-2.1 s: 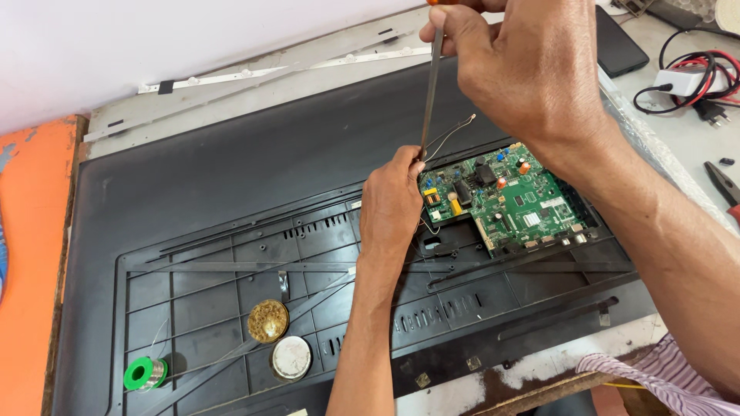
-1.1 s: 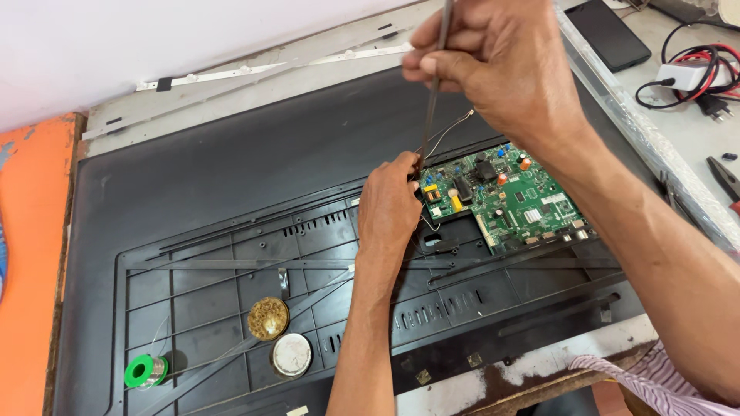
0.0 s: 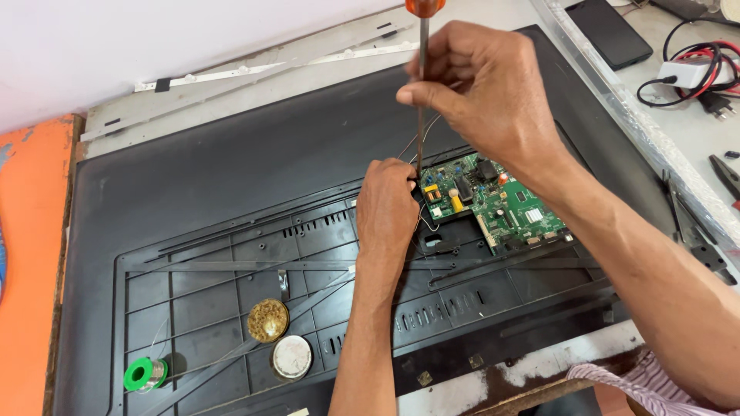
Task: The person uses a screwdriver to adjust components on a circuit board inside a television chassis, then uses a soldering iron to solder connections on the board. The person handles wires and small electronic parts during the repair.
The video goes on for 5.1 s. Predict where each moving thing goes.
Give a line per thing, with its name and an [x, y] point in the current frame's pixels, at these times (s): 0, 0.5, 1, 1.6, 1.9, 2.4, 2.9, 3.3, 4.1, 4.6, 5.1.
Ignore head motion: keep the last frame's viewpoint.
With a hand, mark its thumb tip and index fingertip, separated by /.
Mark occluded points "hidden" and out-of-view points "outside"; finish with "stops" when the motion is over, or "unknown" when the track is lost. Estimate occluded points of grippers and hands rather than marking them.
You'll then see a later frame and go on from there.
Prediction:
long screwdriver with orange handle: [423, 49] [447, 45] outside outside outside [697, 222] outside outside outside outside outside
small screw: hidden hidden hidden hidden hidden hidden hidden [600, 285] [610, 257] [596, 241] [616, 137]
left hand: [405, 185]/[413, 178] [402, 193]/[414, 174] [404, 189]/[413, 170] [397, 193]/[402, 174] [405, 185]/[409, 166] [630, 259]/[636, 231] [630, 281]/[649, 273] [612, 268]/[616, 255] [602, 260]/[608, 249] [603, 259]/[589, 222] [543, 175]/[537, 111]
right hand: [408, 86]/[412, 70] [429, 76]/[420, 68] [536, 46]/[534, 17] outside outside [667, 249]/[651, 245] outside/[734, 321] outside outside outside outside

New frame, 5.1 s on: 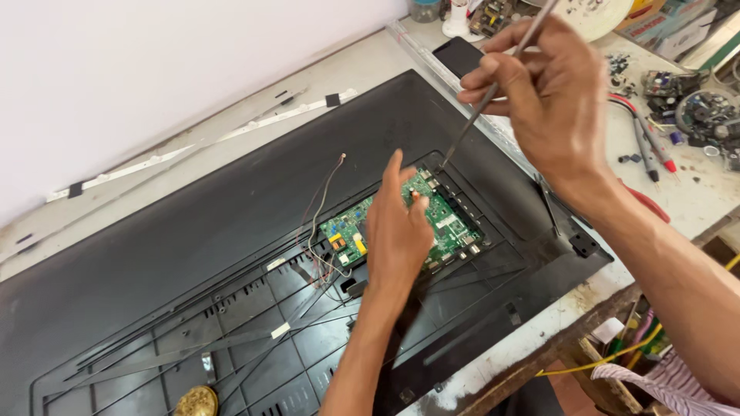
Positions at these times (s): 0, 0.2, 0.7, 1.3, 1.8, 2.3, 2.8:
long screwdriver with orange handle: [530, 37] [494, 34] [459, 41] [449, 49] [445, 54] [436, 55] [426, 52]
small screw: [441, 169] [424, 166] [417, 163] [414, 164] hidden hidden hidden
left hand: [421, 204]/[396, 153] [413, 196]/[409, 139] [411, 196]/[408, 136] stops
right hand: [497, 50]/[490, 43] [465, 54]/[462, 51] [433, 62]/[434, 61] [428, 64]/[430, 63] [428, 69]/[424, 54] [424, 71]/[421, 66] [412, 76]/[417, 69]

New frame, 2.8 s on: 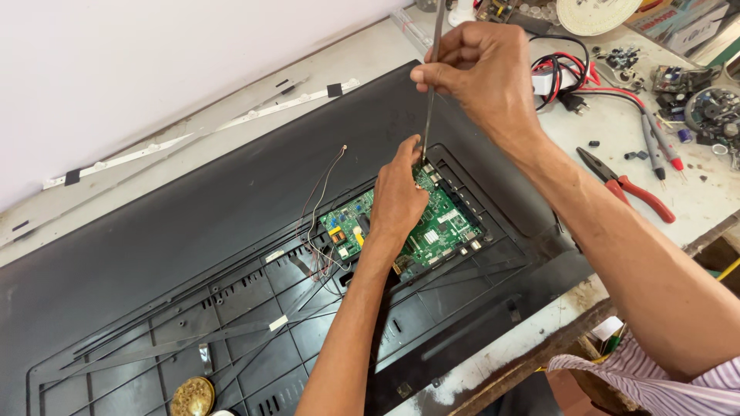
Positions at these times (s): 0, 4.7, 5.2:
left hand: [414, 188]/[414, 134] [409, 199]/[398, 152] [407, 201]/[398, 153]

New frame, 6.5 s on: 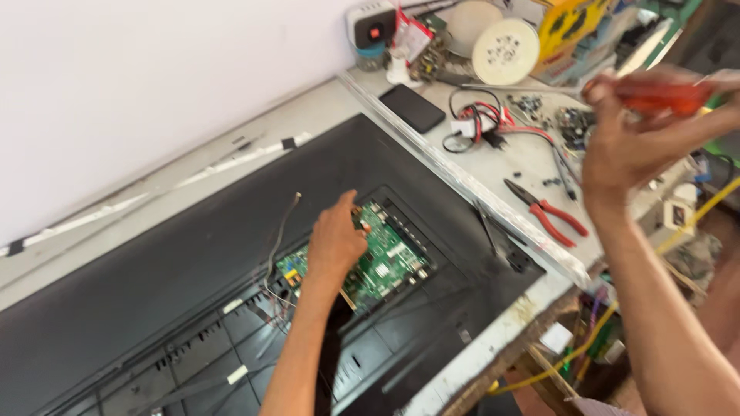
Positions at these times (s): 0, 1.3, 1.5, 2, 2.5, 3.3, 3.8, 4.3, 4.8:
long screwdriver with orange handle: [584, 92] [517, 175] stops
yellow soldering iron: hidden hidden hidden hidden [692, 109] [606, 241] [554, 321] [545, 362] [525, 357]
left hand: [364, 230]/[352, 191] [409, 274]/[419, 252] [422, 269]/[420, 251] [428, 249]/[427, 243] [416, 283]/[412, 272] [422, 255]/[418, 249] [418, 256]/[414, 247] stops
right hand: [599, 86]/[678, 83] [618, 158]/[625, 153] [616, 157]/[623, 155] [607, 160]/[610, 165] [719, 107]/[711, 122] unknown

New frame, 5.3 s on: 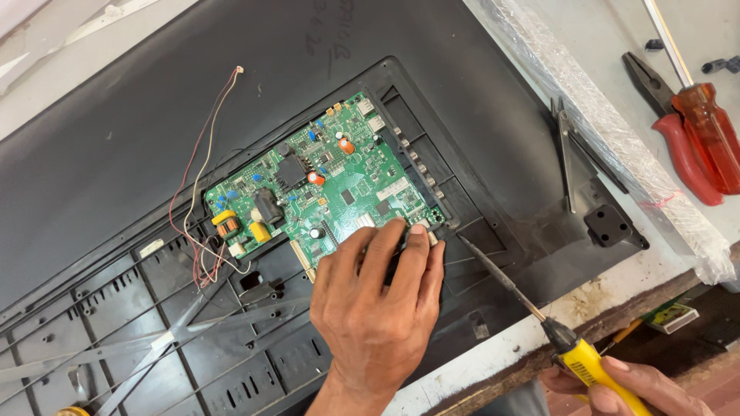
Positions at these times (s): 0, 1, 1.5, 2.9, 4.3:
yellow soldering iron: [558, 335] [550, 325] [556, 313] [579, 295] [568, 300]
right hand: [603, 386]/[615, 355] [592, 369]/[591, 351] [602, 342]/[603, 332] [644, 317]/[634, 305] [634, 327]/[631, 311]

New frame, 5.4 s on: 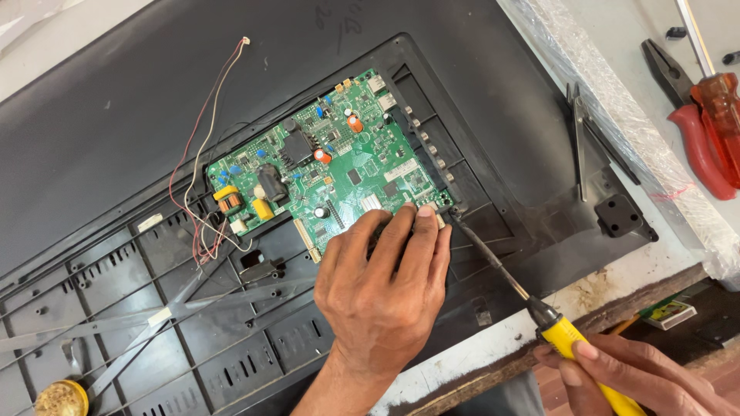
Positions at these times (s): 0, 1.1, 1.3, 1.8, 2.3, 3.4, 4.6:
yellow soldering iron: [543, 313] [536, 315] [532, 316] [543, 319] [540, 320] [565, 320] [582, 327]
right hand: [569, 364]/[580, 337] [562, 367]/[568, 347] [561, 365]/[561, 344] [585, 367]/[578, 344] [594, 365]/[578, 347] [608, 358]/[588, 346] [625, 364]/[592, 355]

